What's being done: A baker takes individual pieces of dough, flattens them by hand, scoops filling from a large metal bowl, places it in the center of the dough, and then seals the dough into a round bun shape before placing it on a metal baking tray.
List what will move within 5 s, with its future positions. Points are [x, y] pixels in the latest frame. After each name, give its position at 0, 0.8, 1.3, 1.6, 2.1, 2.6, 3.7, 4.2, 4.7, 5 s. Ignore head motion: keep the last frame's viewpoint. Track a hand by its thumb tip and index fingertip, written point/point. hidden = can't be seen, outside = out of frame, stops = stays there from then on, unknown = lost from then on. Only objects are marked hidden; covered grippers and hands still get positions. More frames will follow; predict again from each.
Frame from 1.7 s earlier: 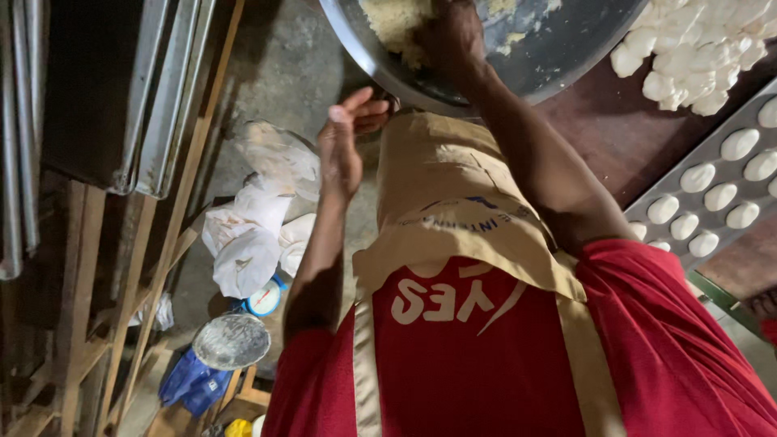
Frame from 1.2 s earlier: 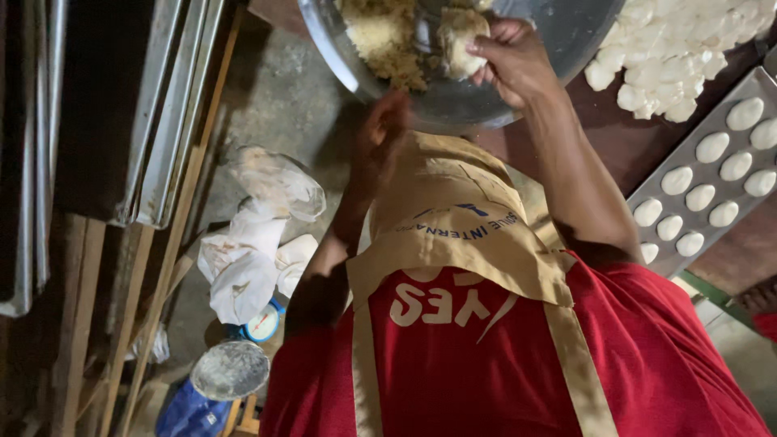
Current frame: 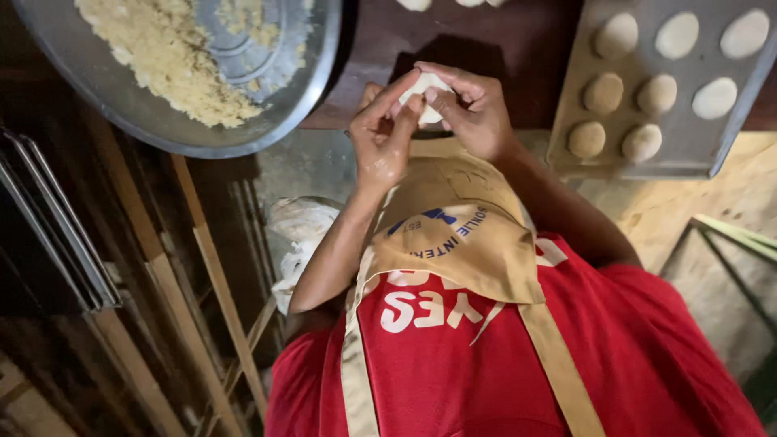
round white dough piece: [425, 97] [392, 110] [439, 89] [468, 116] [450, 82] [460, 78] [527, 134] [571, 143] stops
left hand: [414, 98]/[409, 71] [387, 122]/[379, 85] [429, 106]/[427, 107] [466, 137]/[469, 109] [436, 97]/[434, 70] [445, 84]/[455, 77] [389, 97]/[390, 91] [531, 161]/[527, 153] [524, 163]/[514, 157] [528, 138]/[523, 135]
right hand: [425, 90]/[416, 65] [396, 129]/[400, 82] [434, 124]/[439, 87] [480, 124]/[477, 109] [451, 82]/[458, 82] [451, 105]/[459, 78] [548, 147]/[553, 143] [650, 172]/[649, 182] [660, 101]/[713, 75] [663, 129]/[709, 84]

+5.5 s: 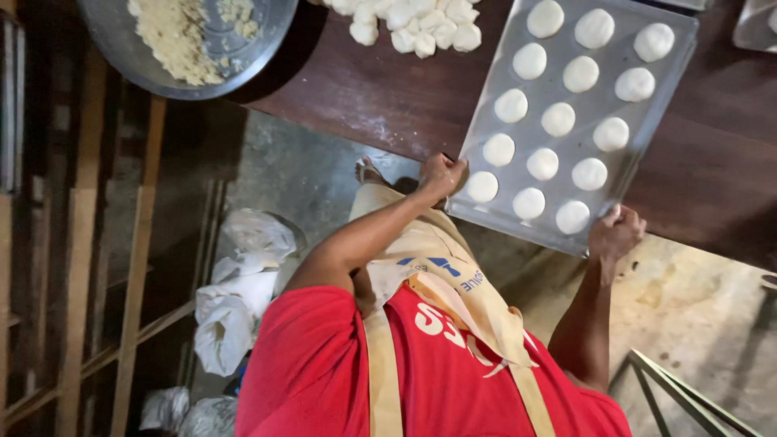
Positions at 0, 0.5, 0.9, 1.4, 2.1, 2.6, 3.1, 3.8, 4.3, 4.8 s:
metal baking tray of round buns: [571, 119] [568, 65] outside outside outside hidden hidden hidden hidden hidden
round white dough piece: [482, 186] [490, 189] outside outside outside hidden hidden hidden hidden hidden
round white dough piece: hidden hidden hidden hidden hidden hidden hidden [287, 56] [257, 74] [243, 46]
left hand: [466, 163]/[458, 171] [474, 147]/[463, 172] outside outside outside outside [146, 71]/[150, 95] [244, 54]/[259, 38] [237, 60]/[250, 69] [89, 80]/[134, 78]
right hand: [617, 209]/[615, 209] [675, 194]/[642, 222] outside outside outside outside outside [286, 49]/[294, 40] [255, 74]/[258, 78] [232, 55]/[232, 33]

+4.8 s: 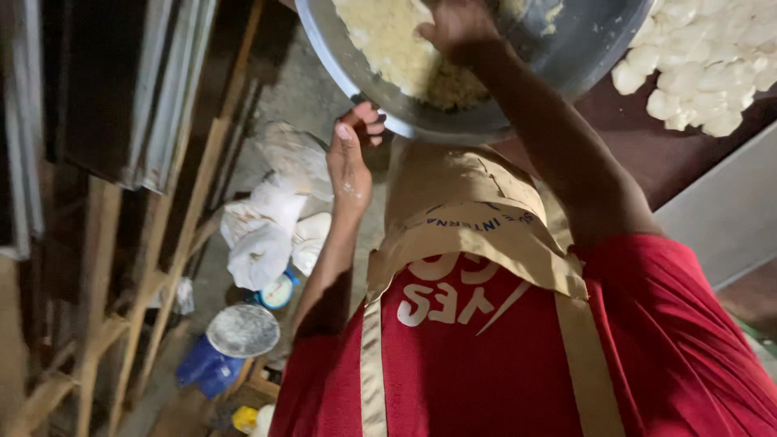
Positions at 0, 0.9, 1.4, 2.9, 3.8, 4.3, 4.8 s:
round white dough piece: [548, 134] [548, 53] [555, 71] [692, 220] [728, 271] [701, 249] [626, 163]
left hand: [343, 129]/[367, 108] [527, 82]/[523, 24] [534, 85]/[537, 73] [610, 217]/[675, 167] [648, 239]/[662, 239] [632, 232]/[668, 198] [585, 164]/[604, 152]
right hand: [417, 30]/[428, 1] [545, 59]/[537, 62] [550, 92]/[540, 88] [662, 212]/[663, 186] [667, 252]/[675, 238] [659, 231]/[661, 224] [591, 177]/[606, 165]

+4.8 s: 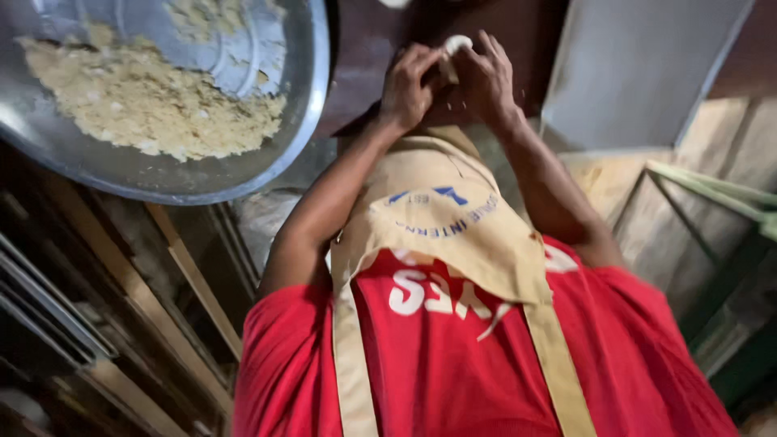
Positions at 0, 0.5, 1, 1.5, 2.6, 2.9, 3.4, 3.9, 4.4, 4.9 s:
round white dough piece: [455, 52] [454, 57] [452, 49] [471, 61] outside outside stops
round white dough piece: hidden hidden hidden hidden hidden hidden hidden [407, 82] [291, 69] [283, 53]
left hand: [441, 73]/[446, 50] [444, 65]/[448, 59] [445, 96]/[453, 60] [412, 90]/[416, 74] [416, 84]/[411, 72] [384, 106]/[386, 92] [304, 154]/[302, 135] [395, 77]/[394, 61] [264, 182]/[265, 155] [243, 171]/[245, 164]
right hand: [453, 82]/[459, 60] [458, 89]/[458, 66] [456, 91]/[444, 69] [485, 68]/[489, 61] outside outside outside [414, 83]/[442, 73] [290, 81]/[320, 60] [283, 61]/[301, 44]

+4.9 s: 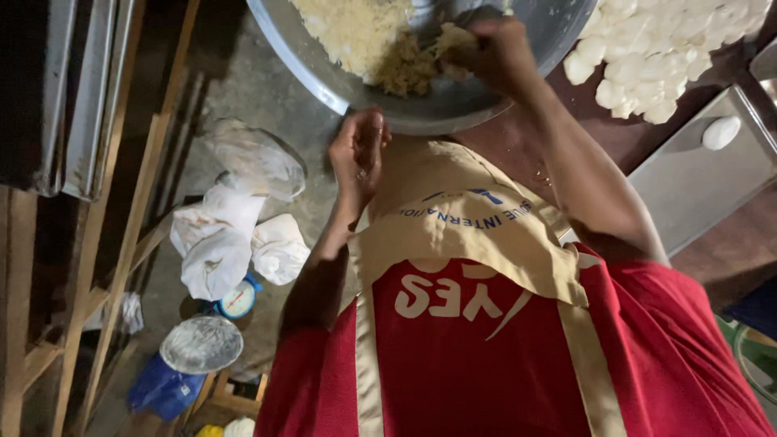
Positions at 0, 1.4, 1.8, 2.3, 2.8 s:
round white dough piece: [455, 51] [477, 53] [498, 82] [568, 191] [567, 192]
left hand: [378, 118]/[380, 113] [458, 74]/[461, 33] [486, 90]/[496, 82] [566, 199]/[581, 174] [560, 185]/[558, 158]
right hand: [448, 56]/[476, 56] [482, 69]/[477, 29] [499, 85]/[504, 65] [549, 216]/[575, 164] [559, 211]/[589, 172]

